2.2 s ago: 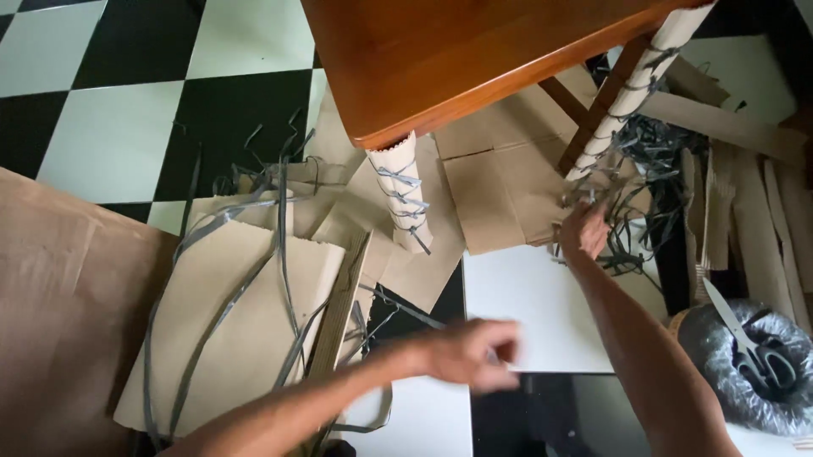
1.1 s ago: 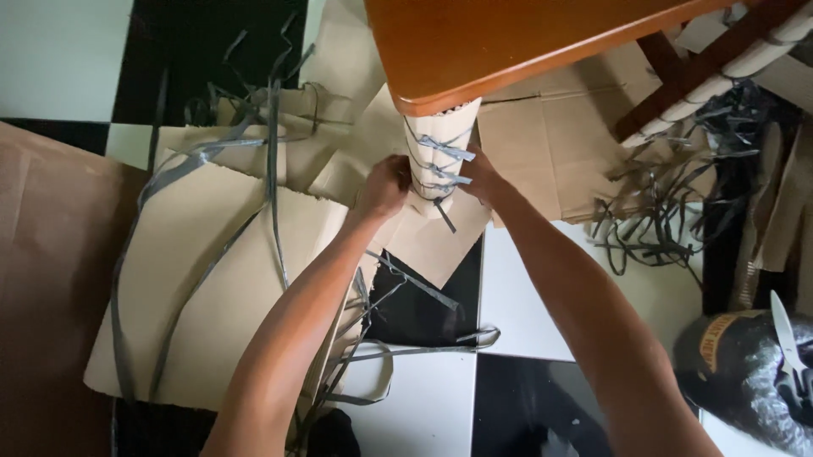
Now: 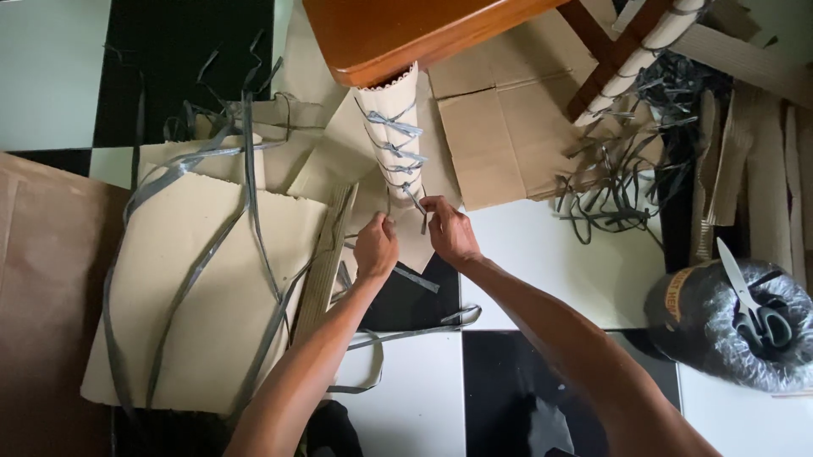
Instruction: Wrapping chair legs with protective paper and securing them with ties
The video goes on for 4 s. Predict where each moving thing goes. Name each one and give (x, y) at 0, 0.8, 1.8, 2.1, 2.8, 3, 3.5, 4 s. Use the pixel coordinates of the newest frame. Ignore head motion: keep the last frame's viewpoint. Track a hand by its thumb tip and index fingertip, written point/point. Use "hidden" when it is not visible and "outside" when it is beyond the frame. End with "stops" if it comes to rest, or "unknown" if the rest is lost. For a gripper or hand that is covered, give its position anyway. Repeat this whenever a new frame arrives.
left hand: (389, 221)/(390, 220) (426, 251)/(425, 248) (407, 221)/(408, 210) (413, 222)/(413, 213) (411, 221)/(403, 222) (411, 219)/(405, 226) (412, 212)/(417, 218) (396, 207)/(396, 210)
right hand: (432, 216)/(423, 204) (415, 215)/(419, 215) (419, 222)/(421, 221) (417, 221)/(421, 221) (412, 219)/(418, 216) (411, 217)/(419, 213) (418, 215)/(424, 213) (434, 206)/(437, 207)

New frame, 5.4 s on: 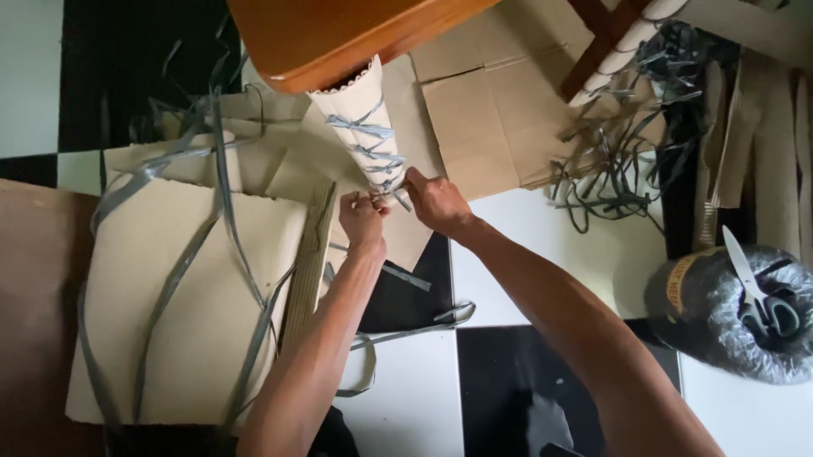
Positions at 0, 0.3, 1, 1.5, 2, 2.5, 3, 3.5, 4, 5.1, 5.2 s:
left hand: (360, 195)/(359, 194) (367, 194)/(368, 196) (390, 203)/(388, 198) (392, 201)/(392, 197) (391, 197)/(388, 197) (391, 199)/(390, 203) (393, 201)/(391, 204) (394, 199)/(388, 197) (391, 201)/(391, 197) (375, 200)/(370, 191) (366, 193)/(361, 185)
right hand: (407, 189)/(407, 185) (408, 187)/(408, 191) (406, 187)/(403, 193) (411, 185)/(408, 193) (401, 208)/(396, 217) (403, 205)/(405, 208) (402, 201)/(397, 201) (402, 189)/(396, 198) (401, 190)/(398, 198) (526, 159)/(524, 157) (550, 151)/(552, 152)

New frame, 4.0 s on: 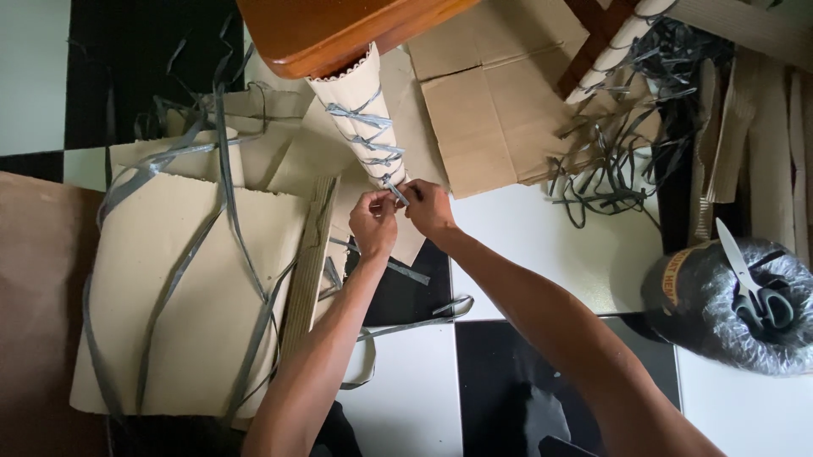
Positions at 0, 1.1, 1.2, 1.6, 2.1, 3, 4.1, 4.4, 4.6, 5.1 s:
left hand: (393, 198)/(392, 194) (376, 197)/(371, 188) (368, 190)/(363, 182) (296, 186)/(297, 182) (267, 219)/(267, 215) (281, 222)/(281, 216) (308, 240)/(308, 237) (315, 241)/(312, 237) (312, 240)/(313, 237) (292, 238)/(295, 229)
right hand: (402, 187)/(399, 195) (526, 156)/(524, 155) (550, 149)/(552, 150) (618, 135)/(615, 156) (630, 134)/(624, 154) (666, 132)/(657, 147) (586, 178)/(582, 176) (587, 189)/(585, 188) (573, 187)/(575, 185) (581, 176)/(577, 178)

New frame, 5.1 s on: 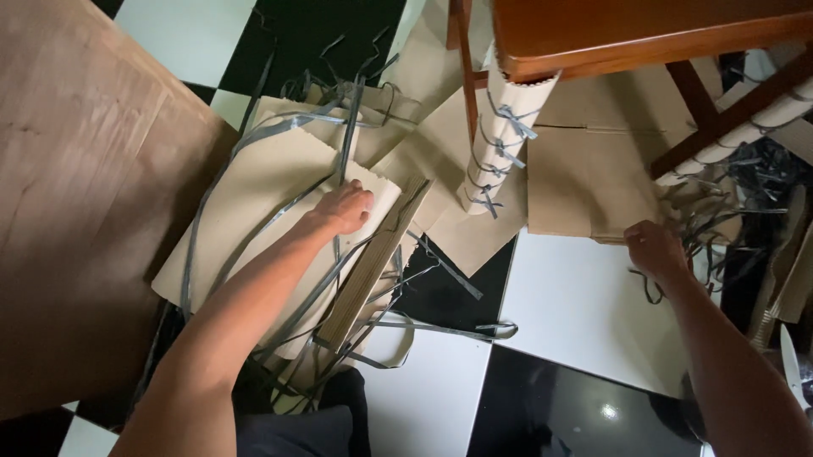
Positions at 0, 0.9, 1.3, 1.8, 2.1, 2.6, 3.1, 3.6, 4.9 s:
corrugated cardboard strip: (373, 264) (359, 243) (378, 252) (383, 258) (389, 259) (455, 267) (551, 289) (554, 301) (524, 294)
left hand: (362, 215)/(366, 208) (373, 246)/(387, 230) (386, 253)/(380, 228) (403, 277)/(396, 259) (396, 277)/(396, 268) (324, 217)/(313, 207) (382, 275)/(391, 260) (365, 264)/(373, 257) (363, 258)/(358, 263)
right hand: (633, 237)/(628, 239) (605, 236)/(602, 237) (559, 248)/(554, 249) (403, 263)/(412, 267) (411, 255)/(415, 261) (465, 252)/(468, 258) (548, 272)/(551, 270) (549, 285)/(545, 277) (640, 267)/(639, 269)

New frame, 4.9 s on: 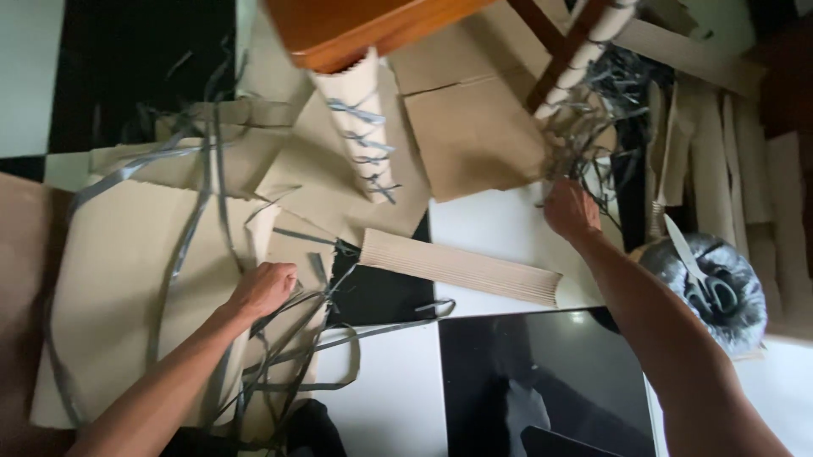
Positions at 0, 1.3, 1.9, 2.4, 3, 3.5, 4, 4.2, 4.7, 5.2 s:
corrugated cardboard strip: (460, 268) (460, 268) (460, 268) (460, 268) (441, 281) (468, 270) (447, 251) (439, 246) (417, 237) (423, 234)
left hand: (287, 278)/(282, 286) (332, 261)/(342, 253) (333, 264)/(342, 256) (329, 266)/(337, 260) (329, 263)/(337, 257) (327, 264)/(337, 249) (360, 267)/(364, 263) (354, 258)/(354, 249) (352, 261)/(344, 255) (359, 248)/(350, 245)
right hand: (555, 199)/(556, 201) (609, 220)/(647, 216) (598, 226)/(633, 217) (468, 249)/(466, 231) (447, 308)/(438, 276) (471, 282)/(452, 262) (451, 254)/(448, 243) (457, 251)/(456, 234) (493, 227)/(496, 208) (486, 237)/(491, 205)

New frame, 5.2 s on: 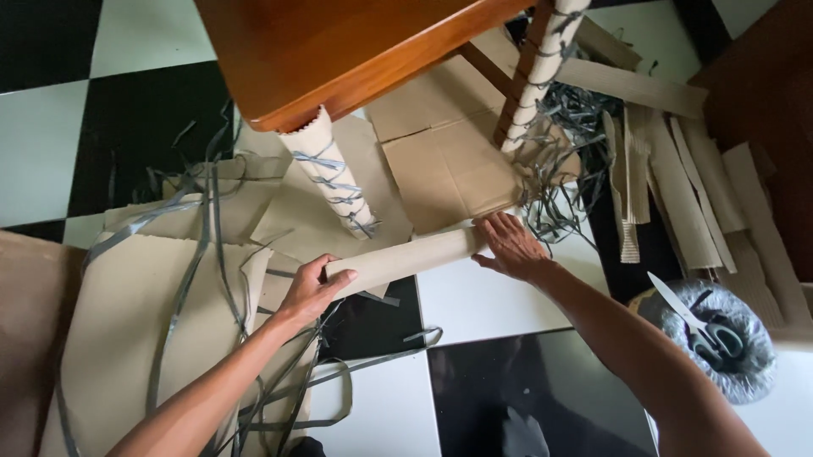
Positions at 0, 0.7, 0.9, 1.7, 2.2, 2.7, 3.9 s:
wooden chair with paper-wrapped legs: (349, 53) (349, 53) (349, 53) (349, 53) outside outside outside
corrugated cardboard strip: (413, 258) (407, 262) (406, 268) (487, 284) stops
left hand: (354, 275)/(346, 273) (341, 270)/(331, 259) (345, 275)/(337, 262) (280, 201)/(266, 196) outside outside (210, 21)/(243, 44)
right hand: (477, 259)/(479, 227) (467, 270)/(480, 246) (470, 273)/(482, 255) (487, 174)/(502, 159) outside outside/(475, 8) outside

